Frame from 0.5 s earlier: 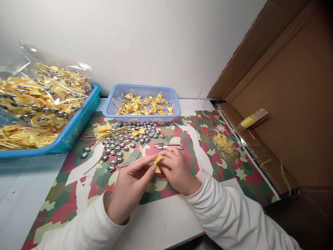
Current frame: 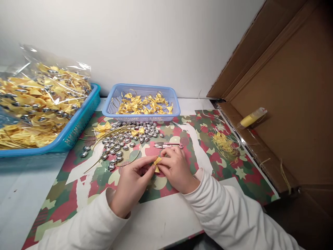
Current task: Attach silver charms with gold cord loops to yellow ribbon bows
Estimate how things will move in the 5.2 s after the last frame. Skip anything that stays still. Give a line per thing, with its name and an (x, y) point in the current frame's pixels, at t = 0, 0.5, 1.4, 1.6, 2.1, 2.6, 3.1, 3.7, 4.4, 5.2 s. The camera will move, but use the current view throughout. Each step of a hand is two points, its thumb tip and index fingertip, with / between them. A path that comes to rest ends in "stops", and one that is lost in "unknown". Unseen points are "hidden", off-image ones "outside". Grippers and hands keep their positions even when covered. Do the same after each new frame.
yellow ribbon bow: (157, 164) (158, 171) (167, 169) (167, 169) (170, 171) (168, 170) (169, 170) (168, 172) (160, 167) (154, 164)
silver charm: hidden hidden hidden (143, 178) (150, 163) (155, 166) hidden hidden hidden (159, 166)
left hand: (159, 166)/(160, 158) (159, 166)/(163, 160) (142, 177)/(148, 168) (140, 182)/(143, 182) (153, 165)/(153, 163) (155, 168)/(157, 165) (151, 165)/(153, 171) (162, 172)/(157, 170) (162, 168)/(162, 169) (156, 158)/(157, 167)
right hand: (157, 163)/(158, 169) (157, 164)/(156, 167) (166, 154)/(165, 154) (164, 156)/(161, 159) (156, 170)/(157, 166) (155, 170)/(157, 165) (155, 168)/(150, 171) (164, 161)/(160, 165) (170, 156)/(165, 157) (174, 147)/(171, 149)

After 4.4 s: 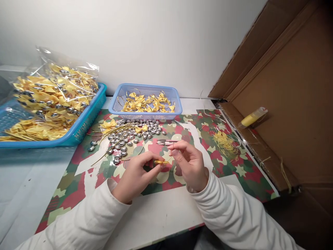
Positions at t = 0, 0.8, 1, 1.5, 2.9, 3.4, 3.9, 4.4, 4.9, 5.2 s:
silver charm: hidden (162, 160) (162, 161) (161, 163) (162, 164) (163, 170) (163, 169) (163, 169) stops
left hand: (164, 163)/(164, 164) (159, 153)/(159, 162) (160, 154)/(164, 155) (162, 159)/(163, 154) (162, 163)/(156, 166) (161, 163)/(156, 166) (157, 164)/(156, 168) (156, 163)/(155, 168) (156, 164)/(155, 168) (158, 167)/(156, 172)
right hand: (172, 150)/(168, 151) (176, 142)/(173, 144) (173, 144)/(170, 144) (161, 157)/(161, 163) (163, 163)/(174, 171) (163, 164)/(173, 172) (163, 163)/(173, 172) (162, 164)/(173, 172) (163, 163)/(173, 172) (166, 166)/(173, 175)

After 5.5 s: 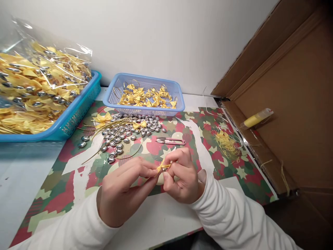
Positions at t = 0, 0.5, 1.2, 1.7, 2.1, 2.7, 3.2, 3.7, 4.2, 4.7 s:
gold cord: hidden hidden hidden hidden hidden (131, 156) (131, 156) (131, 156) (137, 152) (145, 147)
left hand: (156, 176)/(155, 181) (160, 171)/(156, 177) (158, 176)/(158, 182) (154, 173)/(154, 177) (156, 170)/(160, 176) (159, 164)/(157, 175) (165, 161)/(164, 167) (163, 169)/(167, 166) (132, 153)/(132, 153) (142, 149)/(135, 155)
right hand: (169, 172)/(172, 183) (170, 171)/(173, 184) (169, 172)/(171, 184) (157, 179)/(160, 178) (159, 161)/(156, 165) (181, 138)/(177, 143) (159, 127)/(160, 135) (155, 123)/(155, 122) (160, 129)/(158, 135) (151, 138)/(150, 134)

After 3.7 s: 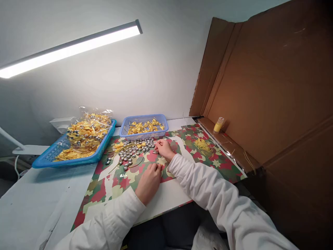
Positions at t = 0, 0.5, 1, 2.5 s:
gold cord: (138, 164) (141, 158) (145, 151) (153, 151)
left hand: (160, 172)/(164, 170) (139, 163)/(138, 164) (144, 152)/(140, 159) (153, 153)/(153, 155)
right hand: (152, 142)/(152, 142) (155, 146)/(155, 150) (149, 149)/(148, 147) (158, 149)/(157, 149)

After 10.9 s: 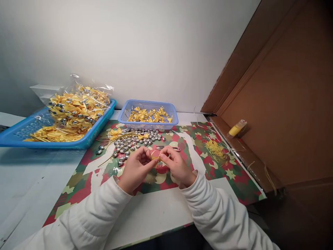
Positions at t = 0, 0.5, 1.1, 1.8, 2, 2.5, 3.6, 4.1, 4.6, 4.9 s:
yellow ribbon bow: (158, 159) (155, 154) (155, 152) (155, 152) (155, 152) (158, 156) (155, 154) (155, 155) (155, 158) (155, 160)
gold cord: hidden (152, 158) (155, 157) (148, 159) (151, 168) (150, 176) (147, 158) (146, 160) (150, 174) (148, 177)
left hand: (160, 157)/(149, 160) (157, 156)/(149, 155) (155, 152)/(147, 151) (153, 153)/(144, 153) (150, 158)/(148, 159) (154, 161)/(151, 162) (153, 156)/(143, 155) (154, 156)/(142, 156) (149, 165)/(146, 167) (150, 165)/(145, 167)
right hand: (160, 153)/(161, 159) (164, 153)/(164, 157) (167, 151)/(166, 156) (163, 158)/(163, 159) (163, 157)/(163, 159) (161, 159)/(160, 162) (161, 161)/(164, 165) (163, 162)/(163, 167) (162, 164)/(162, 169) (161, 165)/(162, 168)

